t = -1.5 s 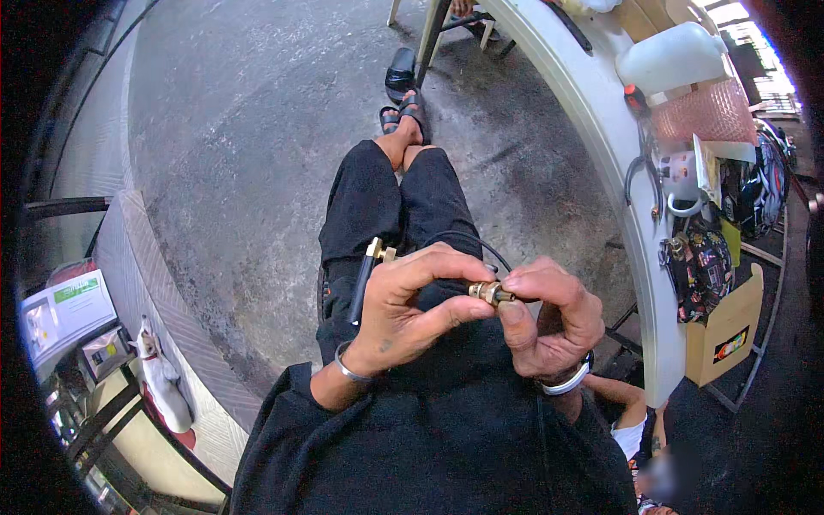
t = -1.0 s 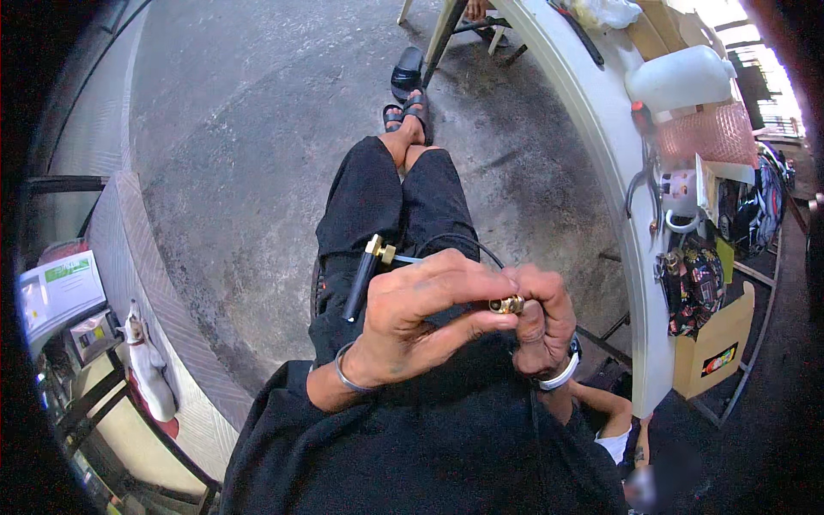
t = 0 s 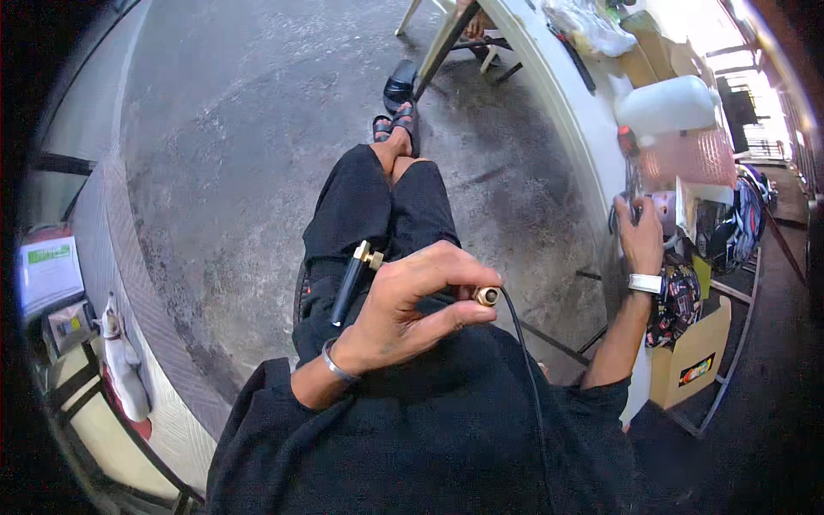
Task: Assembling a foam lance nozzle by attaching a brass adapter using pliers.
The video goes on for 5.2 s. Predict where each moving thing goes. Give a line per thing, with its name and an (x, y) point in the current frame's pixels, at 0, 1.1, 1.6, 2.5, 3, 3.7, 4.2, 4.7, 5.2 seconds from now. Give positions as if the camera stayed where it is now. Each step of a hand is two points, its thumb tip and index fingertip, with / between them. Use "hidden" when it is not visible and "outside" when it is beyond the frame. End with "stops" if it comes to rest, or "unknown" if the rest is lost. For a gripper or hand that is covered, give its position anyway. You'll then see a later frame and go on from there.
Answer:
small brass adapter: (487, 296) (468, 276) (457, 275) (425, 242) (437, 250) (444, 255) (392, 222) (402, 253) (435, 249)
black-handled needle-nose pliers: (631, 193) (627, 188) (647, 196) (545, 279) (460, 278) (448, 272) (496, 276) (529, 279) (552, 281)
left hand: (486, 320)/(487, 285) (451, 273)/(489, 250) (442, 279)/(465, 251) (419, 251)/(428, 232) (435, 267)/(427, 239) (445, 278)/(436, 251) (382, 230)/(378, 216) (405, 257)/(403, 248) (437, 253)/(432, 242)
right hand: (621, 202)/(640, 203) (615, 196)/(634, 200) (619, 203)/(635, 205) (510, 303)/(502, 250) (450, 308)/(448, 248) (439, 306)/(446, 248) (509, 224)/(494, 222) (501, 341)/(493, 339) (537, 289)/(530, 278)

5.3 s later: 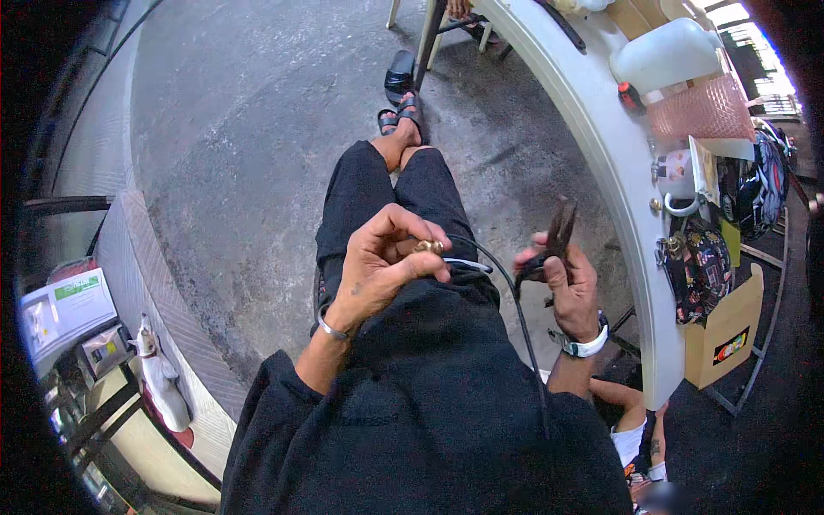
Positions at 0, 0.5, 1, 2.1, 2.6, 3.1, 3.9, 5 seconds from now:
small brass adapter: (430, 246) (410, 250) (395, 253) hidden hidden hidden hidden (434, 304)
black-handled needle-nose pliers: (554, 251) (425, 294) (407, 302) (411, 284) (413, 273) (418, 278) (415, 274) (428, 286)
left hand: (435, 255)/(425, 236) (386, 244)/(411, 233) (372, 248)/(403, 243) (394, 230)/(417, 230) (404, 242)/(422, 245) (404, 264)/(430, 271) (399, 267)/(423, 264) (420, 295)/(433, 285)
right hand: (547, 261)/(533, 242) (433, 327)/(404, 305) (417, 332)/(381, 302) (410, 336)/(396, 312) (421, 320)/(408, 320) (432, 324)/(405, 331) (424, 324)/(400, 307) (416, 347)/(368, 344)

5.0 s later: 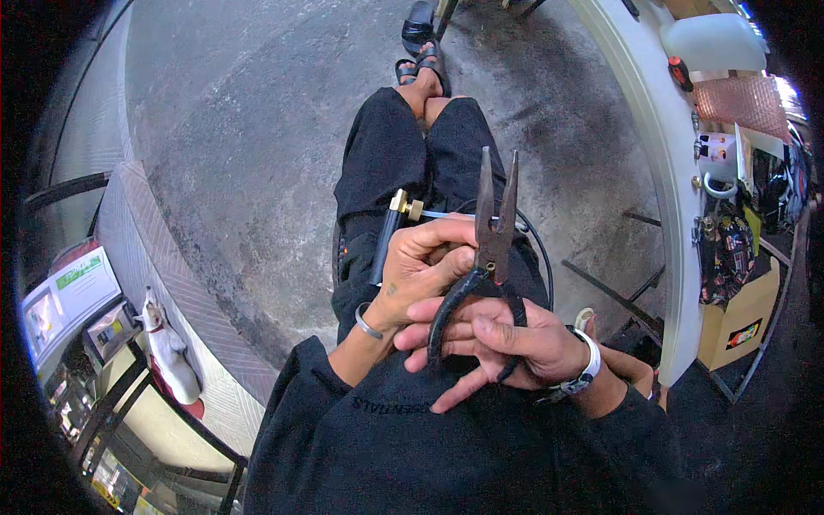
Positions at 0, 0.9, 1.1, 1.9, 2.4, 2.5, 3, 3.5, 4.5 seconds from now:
small brass adapter: (491, 268) (491, 274) (496, 270) (485, 190) (478, 147) (466, 150) (426, 160) (388, 141) (374, 135)
black-handled needle-nose pliers: (492, 248) (494, 255) (499, 254) (502, 254) (454, 154) (439, 150) (407, 160) (382, 139) (364, 133)
left hand: (476, 258)/(489, 246) (471, 272)/(481, 251) (477, 266)/(484, 248) (479, 272)/(483, 247) (491, 232)/(455, 164) (492, 216)/(451, 155) (440, 201)/(438, 159) (422, 139)/(452, 130) (395, 129)/(392, 148)
right hand: (482, 321)/(416, 316) (477, 335)/(415, 330) (477, 332)/(412, 323) (480, 319)/(436, 342) (461, 192)/(475, 157) (452, 195)/(467, 153) (444, 259)/(462, 175) (425, 218)/(470, 161) (644, 33)/(644, 30)

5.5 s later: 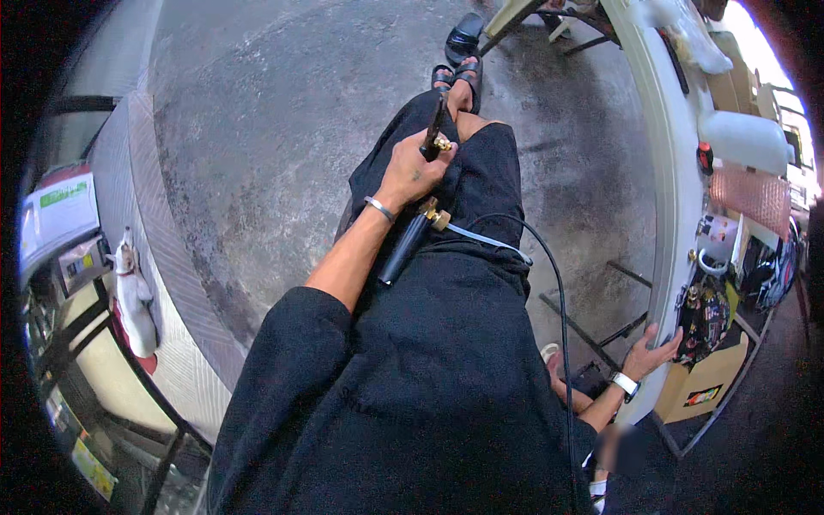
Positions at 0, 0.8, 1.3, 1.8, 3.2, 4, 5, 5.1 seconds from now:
small brass adapter: (442, 143) (431, 130) (407, 121) (452, 213) (475, 300) (465, 283) (486, 283) (486, 276)
black-handled needle-nose pliers: (433, 135) (423, 124) (391, 108) (425, 180) (449, 252) (440, 239) (467, 238) (469, 226)
chrome adjustable wrench: (678, 309) (670, 301) (464, 201) (478, 240) (483, 286) (482, 276) (499, 285) (502, 279)
left hand: (453, 149)/(442, 150) (451, 137)/(438, 150) (432, 138)/(442, 127) (343, 183)/(517, 215) (362, 268)/(518, 283) (359, 251)/(501, 273) (452, 249)/(507, 271) (445, 239)/(501, 262)
right hand: (658, 323)/(680, 324) (669, 297)/(663, 283) (466, 208)/(459, 204) (485, 278)/(468, 270) (484, 331)/(475, 324) (473, 318)/(477, 319) (475, 307)/(501, 261) (474, 299)/(503, 261)

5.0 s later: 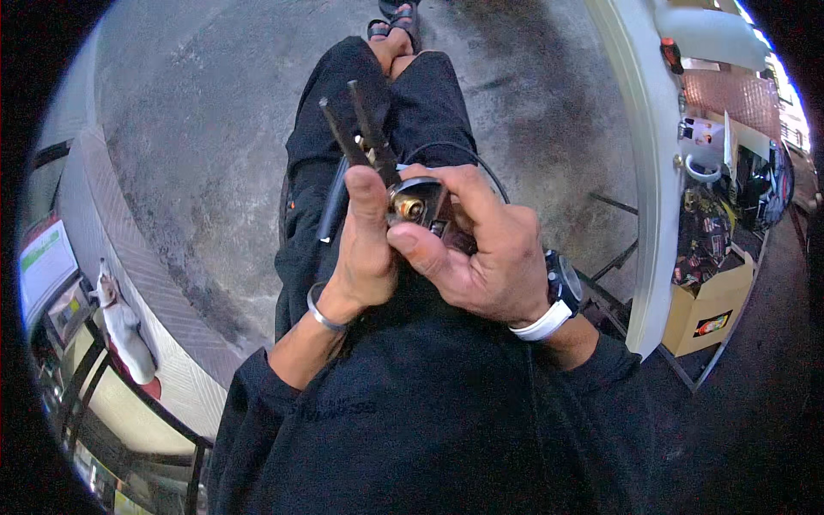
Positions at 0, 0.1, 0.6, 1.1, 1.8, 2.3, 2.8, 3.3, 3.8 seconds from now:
small brass adapter: (411, 206) (413, 199) (406, 181) (460, 185) (557, 321) hidden hidden hidden hidden
black-handled needle-nose pliers: (377, 157) (382, 147) (380, 137) (438, 131) (564, 295) (553, 340) (563, 327) (546, 276) (528, 242)
chrome adjustable wrench: (430, 206) (433, 199) (434, 187) (476, 181) (572, 330) hidden hidden hidden hidden
left hand: (348, 168)/(445, 192) (347, 163)/(438, 185) (352, 146)/(443, 181) (412, 136)/(463, 208) (472, 319)/(533, 247) (478, 312)/(536, 269) (477, 319)/(533, 271) (458, 300)/(509, 230) (454, 286)/(487, 230)
right hand: (400, 236)/(424, 176) (398, 228)/(428, 176) (397, 209)/(434, 174) (441, 208)/(466, 170) (529, 325)/(544, 272) (523, 365)/(531, 318) (514, 349)/(527, 316) (528, 317)/(516, 307) (517, 299)/(497, 275)

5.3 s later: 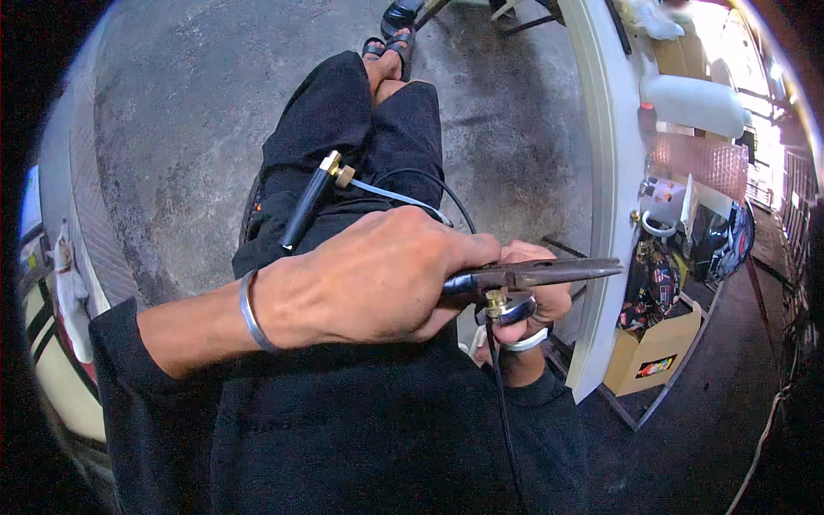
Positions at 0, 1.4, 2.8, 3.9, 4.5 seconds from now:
small brass adapter: (494, 304) hidden (550, 312) (478, 276) (435, 322)
black-handled needle-nose pliers: (509, 276) (540, 295) (548, 271) (440, 214) (414, 274)
chrome adjustable wrench: (515, 309) (523, 334) (558, 291) (503, 272) (450, 333)
left hand: (440, 303)/(457, 277) (477, 299)/(504, 269) (535, 327)/(544, 294) (465, 283)/(459, 259) (423, 324)/(412, 297)
right hand: (469, 347)/(486, 272) (545, 338)/(532, 272) (585, 311)/(541, 294) (483, 285)/(481, 265) (423, 341)/(450, 310)

